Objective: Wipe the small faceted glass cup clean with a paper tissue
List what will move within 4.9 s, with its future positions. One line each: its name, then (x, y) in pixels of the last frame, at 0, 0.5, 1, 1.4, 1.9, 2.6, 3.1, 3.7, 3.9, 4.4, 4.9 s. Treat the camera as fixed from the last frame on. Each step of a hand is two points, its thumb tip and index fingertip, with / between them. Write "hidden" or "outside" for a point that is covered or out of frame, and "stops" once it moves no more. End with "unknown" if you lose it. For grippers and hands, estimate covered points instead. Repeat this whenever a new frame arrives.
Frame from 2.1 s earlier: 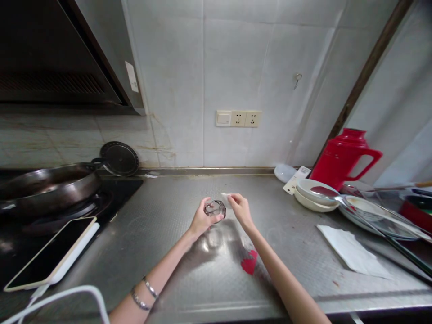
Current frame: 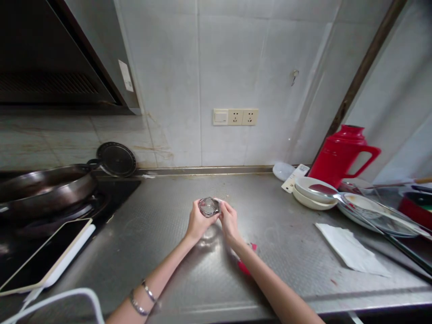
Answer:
left hand: (218, 214)/(204, 201) (221, 222)/(210, 198) (217, 214)/(203, 201) (221, 222)/(209, 199) (215, 213)/(200, 200) (221, 221)/(208, 203) (221, 219)/(207, 198) (217, 215)/(204, 200) (217, 215)/(201, 198) (220, 219)/(209, 200) (217, 215)/(201, 198)

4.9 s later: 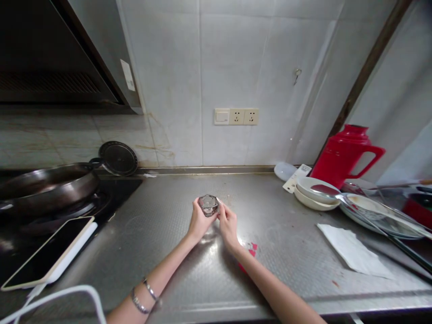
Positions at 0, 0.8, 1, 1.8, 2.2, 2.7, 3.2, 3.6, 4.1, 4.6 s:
small faceted glass cup: (209, 205) (211, 206) (207, 203) (213, 207) (209, 205) (215, 207) (208, 203) (215, 202) (214, 207) (202, 197)
left hand: (218, 214)/(202, 198) (221, 215)/(205, 198) (217, 210)/(201, 196) (220, 217)/(209, 199) (219, 212)/(202, 196) (221, 218)/(211, 198) (217, 210)/(202, 198) (216, 208)/(206, 195) (220, 217)/(209, 197) (209, 204)/(197, 192)

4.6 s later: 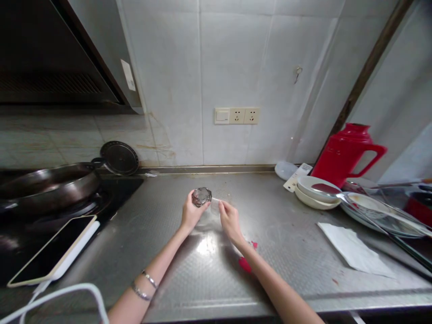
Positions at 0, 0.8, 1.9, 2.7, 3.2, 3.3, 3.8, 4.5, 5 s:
small faceted glass cup: (202, 196) (207, 201) (268, 205) (277, 208) (278, 209) (278, 209) (278, 211) (274, 215) (274, 215)
small folded white paper tissue: (216, 202) (214, 215) (211, 219) stops
left hand: (209, 202)/(197, 191) (212, 210)/(205, 193) (271, 221)/(266, 202) (281, 222)/(275, 206) (281, 224)/(275, 209) (281, 224)/(275, 208) (282, 226)/(273, 203) (197, 202)/(190, 192) (180, 211)/(173, 203)
right hand: (221, 202)/(213, 206) (216, 216)/(212, 193) (273, 215)/(267, 193) (282, 218)/(276, 198) (283, 220)/(277, 199) (284, 221)/(277, 200) (285, 221)/(280, 197) (234, 212)/(233, 198) (229, 215)/(231, 205)

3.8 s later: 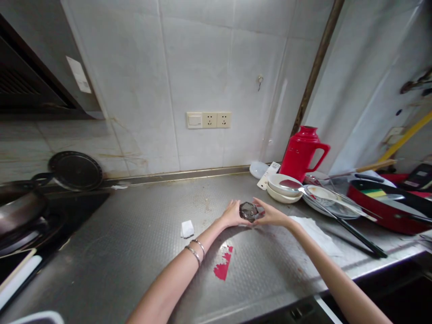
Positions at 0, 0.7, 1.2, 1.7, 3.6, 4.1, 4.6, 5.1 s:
small faceted glass cup: (249, 212) (246, 217) (246, 217) (246, 217) (234, 208) (155, 219) (131, 234) (131, 235)
left hand: (254, 228)/(245, 205) (169, 214)/(161, 203) (149, 228)/(143, 218) (150, 226)/(147, 218) (236, 221)/(234, 204) (148, 235)/(151, 214) (119, 253)/(123, 231) (119, 254)/(122, 232)
right hand: (255, 222)/(252, 198) (207, 220)/(207, 205) (203, 224)/(205, 212) (205, 223)/(206, 211) (237, 220)/(240, 194) (151, 238)/(162, 201) (121, 255)/(137, 214) (121, 255)/(137, 215)

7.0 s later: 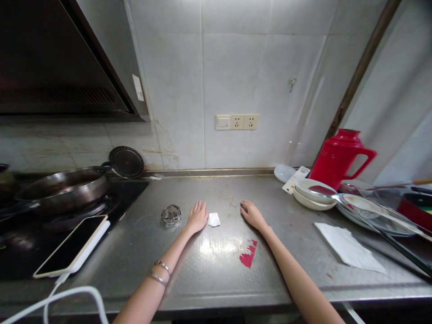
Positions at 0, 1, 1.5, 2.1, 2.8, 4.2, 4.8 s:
small folded white paper tissue: (214, 220) (216, 212) (217, 208) (179, 228) (166, 226) (170, 223) (173, 219)
right hand: (242, 209)/(239, 204) (240, 209)/(237, 203) (222, 203)/(215, 209) (184, 229)/(182, 223) (176, 222)/(175, 222) (173, 226)/(172, 209) (176, 221)/(176, 205)

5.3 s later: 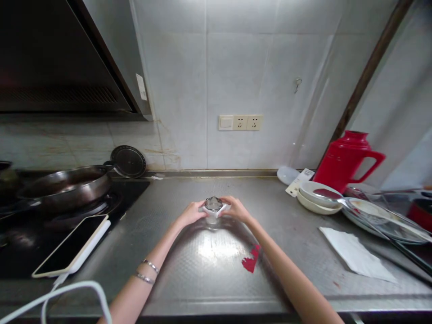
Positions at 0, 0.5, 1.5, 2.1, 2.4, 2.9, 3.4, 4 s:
small faceted glass cup: (214, 206) (223, 211) stops
small folded white paper tissue: (215, 213) (223, 219) (222, 220) (223, 221) (225, 211) (225, 204) stops
left hand: (209, 216)/(212, 203) (219, 220)/(222, 208) (219, 221)/(219, 207) (216, 227)/(211, 204) (216, 209)/(211, 196) (224, 210)/(222, 201) (224, 208)/(224, 210) (223, 209)/(224, 209)
right hand: (218, 216)/(217, 200) (228, 220)/(227, 204) (226, 223)/(225, 206) (231, 218)/(232, 217) (230, 208)/(231, 208) (230, 204)/(231, 205) (228, 205)/(230, 206) (225, 210)/(226, 209)

